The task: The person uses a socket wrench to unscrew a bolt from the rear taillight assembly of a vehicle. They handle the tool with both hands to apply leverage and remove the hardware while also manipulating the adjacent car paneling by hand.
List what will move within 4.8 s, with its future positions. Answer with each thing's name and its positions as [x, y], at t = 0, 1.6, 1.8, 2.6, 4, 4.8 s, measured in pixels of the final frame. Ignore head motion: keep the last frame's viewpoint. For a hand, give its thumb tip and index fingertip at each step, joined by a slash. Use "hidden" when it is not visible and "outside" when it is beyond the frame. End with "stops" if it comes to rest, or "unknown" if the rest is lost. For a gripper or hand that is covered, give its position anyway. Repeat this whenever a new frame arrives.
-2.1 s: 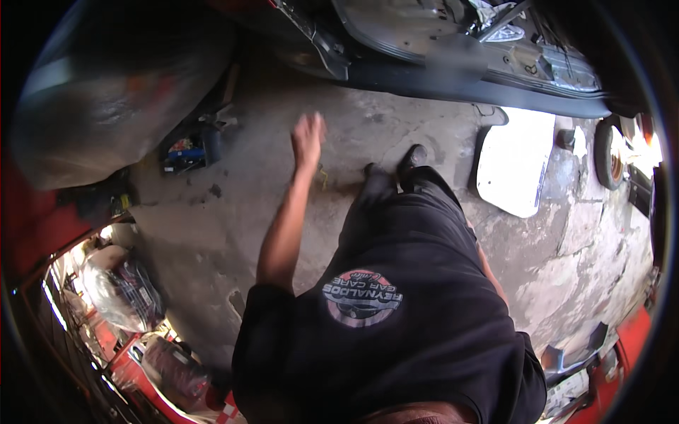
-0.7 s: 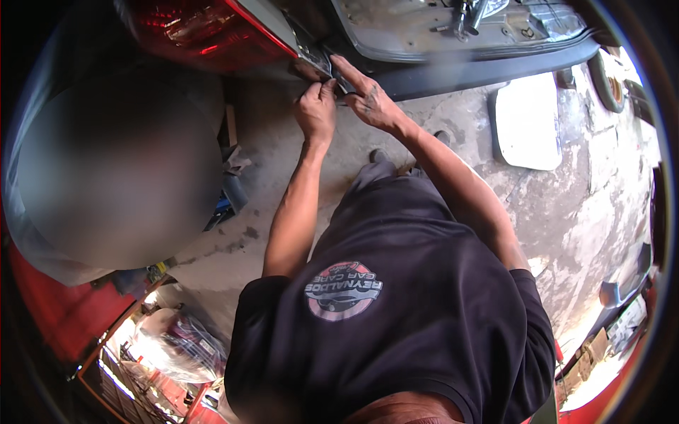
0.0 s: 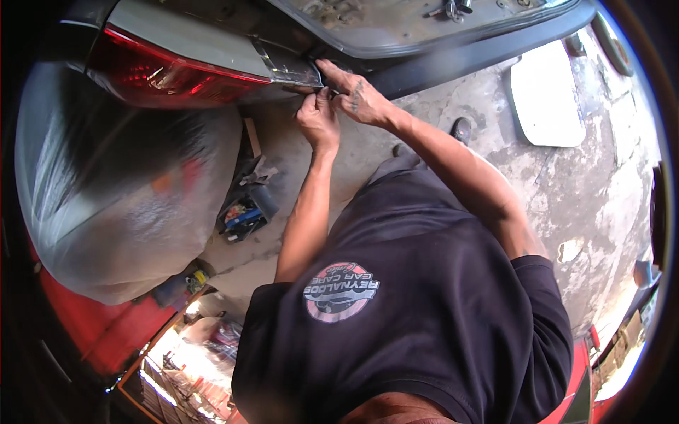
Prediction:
left hand: [326, 84]/[324, 93] [319, 83]/[320, 97] [318, 83]/[319, 97] [330, 87]/[335, 98] outside [394, 3]/[396, 3]
right hand: [340, 95]/[321, 60] [334, 110]/[327, 74] [340, 119]/[334, 80] [418, 133]/[410, 121] outside [440, 18]/[439, 21]

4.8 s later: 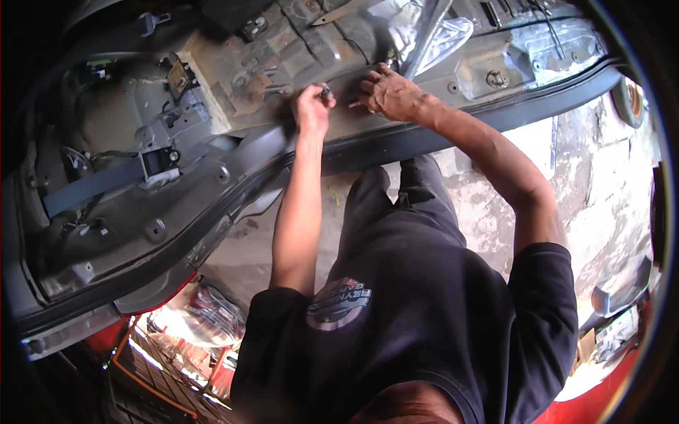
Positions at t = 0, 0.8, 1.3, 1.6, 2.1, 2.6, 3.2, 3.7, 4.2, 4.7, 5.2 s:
ratchet wrench with yellow-banded handle: [390, 61] [495, 3] outside [489, 11] [407, 197] [389, 233] [369, 246] [385, 239] [422, 228] [424, 216] [429, 209]
long chrome extension bar: hidden outside outside outside [379, 207] [321, 217] [330, 240] [362, 223] [401, 213] [393, 196] [402, 189]
chrome deep socket: [326, 93] [363, 105] [360, 107] [359, 106] [358, 110] [358, 110] [358, 110] [358, 110] [358, 110] [358, 110] [358, 96]
left hand: [318, 88]/[323, 85] [367, 111]/[358, 112] [364, 112]/[356, 113] [356, 108]/[353, 106] [393, 205]/[395, 204] [330, 190]/[334, 200] [339, 215]/[344, 224] [364, 201]/[371, 208] [356, 153]/[368, 150] [353, 155]/[365, 153] [365, 102]/[352, 101]
right hand: [370, 104]/[372, 103] outside outside [476, 7]/[483, 5] [383, 180]/[390, 180] [380, 234]/[383, 211] [352, 262]/[361, 239] [376, 244]/[381, 217] [421, 237]/[416, 214] [419, 223]/[411, 199] [422, 211]/[419, 192]

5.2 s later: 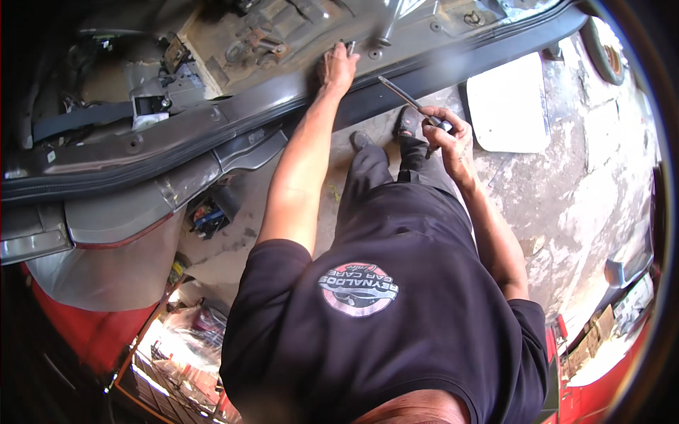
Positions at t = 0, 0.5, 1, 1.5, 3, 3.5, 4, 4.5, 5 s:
ratchet wrench with yellow-banded handle: [437, 136] [448, 147] [410, 227] [377, 262] [376, 269] [335, 259] [323, 256] [313, 246] [308, 227]
long chrome extension bar: [405, 96] [403, 109] [366, 190] [345, 231] [359, 242] [321, 229] [308, 226] [302, 217] [297, 199]
chrome deep socket: [350, 49] [359, 100] [320, 193] [301, 221] [326, 233] [292, 213] [281, 210] [275, 201] [267, 184]
small dark bolt: hidden hidden hidden hidden [309, 208] [281, 187] [272, 184] [264, 180] [254, 166]
left hand: [357, 55]/[345, 57] [355, 109]/[351, 103] [317, 191]/[314, 186] [299, 223]/[297, 218] [302, 205]/[307, 204] [276, 182]/[281, 182] [267, 178]/[275, 179] [261, 176]/[267, 177] [249, 167]/[250, 164]
right hand: [430, 128]/[423, 113] [446, 122]/[428, 115] [410, 185]/[402, 185] [390, 231]/[386, 229] [381, 264]/[376, 250] [336, 255]/[334, 243] [322, 252]/[321, 241] [317, 240]/[314, 224] [314, 217]/[309, 202]

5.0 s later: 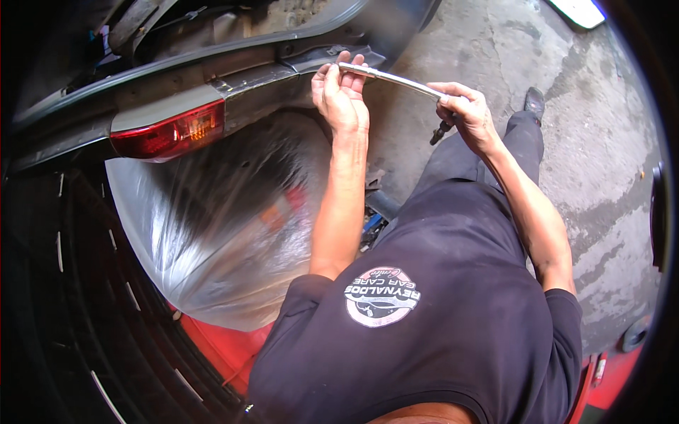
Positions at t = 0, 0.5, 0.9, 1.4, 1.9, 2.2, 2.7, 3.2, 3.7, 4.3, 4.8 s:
ratchet wrench with yellow-banded handle: [446, 123] [425, 100] [415, 89] [403, 81] [391, 87] [390, 85] [382, 97] [383, 86] [386, 94] [366, 123] [370, 121]
long chrome extension bar: [408, 84] [382, 67] [366, 61] [362, 62] [355, 65] [350, 63] [342, 76] [344, 67] [351, 70] [353, 70] [357, 60]
chrome deep socket: [354, 69] [330, 55] [319, 54] [324, 50] [315, 51] [309, 52] [303, 55] [304, 54] [308, 53] [307, 54] [310, 48]
small dark bolt: [336, 66] [312, 53] [301, 55] [300, 52] [295, 48] [293, 50] [292, 48] hidden hidden hidden hidden
left hand: [330, 67]/[331, 65] [317, 62]/[313, 56] [310, 66]/[300, 60] [334, 71]/[295, 63] [330, 71]/[288, 61] [329, 71]/[288, 61] [334, 94]/[341, 85] [326, 62]/[340, 51] [330, 60]/[341, 56] [331, 58]/[347, 50] [339, 49]/[353, 47]
right hand: [443, 100]/[429, 88] [415, 79]/[401, 70] [402, 67]/[386, 63] [394, 71]/[379, 68] [382, 78]/[370, 69] [379, 77]/[368, 67] [366, 97]/[355, 75] [361, 79]/[360, 68] [378, 105]/[371, 71] [369, 90]/[371, 74] [387, 102]/[382, 61]

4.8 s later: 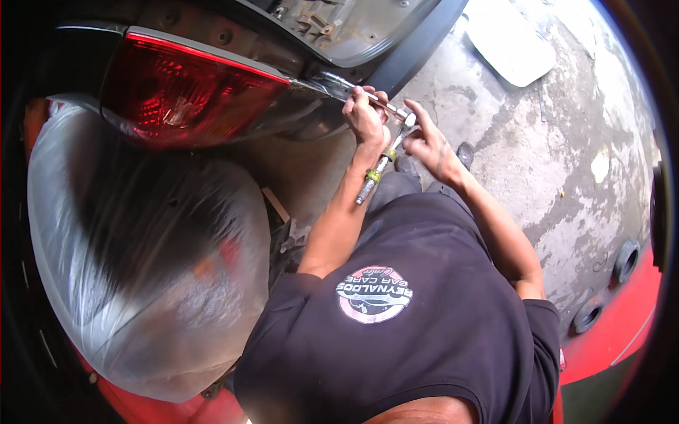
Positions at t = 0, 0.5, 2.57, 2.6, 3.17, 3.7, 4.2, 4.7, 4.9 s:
ratchet wrench with yellow-banded handle: [384, 160] [421, 96] [398, 132] [389, 147] [384, 153] [422, 80] [428, 75] [383, 155] [390, 149]
right hand: [407, 143]/[405, 107] [417, 98]/[394, 118] [399, 124]/[397, 109] [399, 120]/[393, 113] [401, 133]/[386, 107] [401, 95]/[397, 121] [403, 117]/[396, 95] [400, 105]/[388, 110] [396, 136]/[396, 108]

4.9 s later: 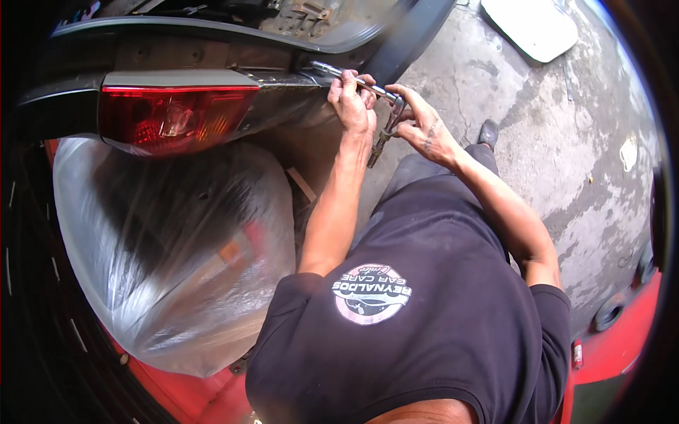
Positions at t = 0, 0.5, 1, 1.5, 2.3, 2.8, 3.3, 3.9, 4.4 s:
ratchet wrench with yellow-banded handle: [386, 131] [377, 134] [375, 130] [417, 63] [387, 128] [374, 137] [376, 141] [396, 75] [392, 67]
left hand: [345, 71]/[355, 74] [347, 72]/[358, 76] [349, 69]/[358, 71] [344, 73]/[355, 73] [346, 72]/[355, 66] [351, 76]/[365, 78] [351, 71]/[365, 74] [342, 75]/[360, 71] [381, 136]/[378, 126]
right hand: [390, 118]/[391, 89] [392, 88]/[386, 89] [396, 111]/[388, 87] [399, 90]/[400, 86] [389, 91]/[385, 98] [399, 79]/[379, 88] [401, 110]/[386, 80] [390, 100]/[391, 98] [388, 94]/[383, 88]

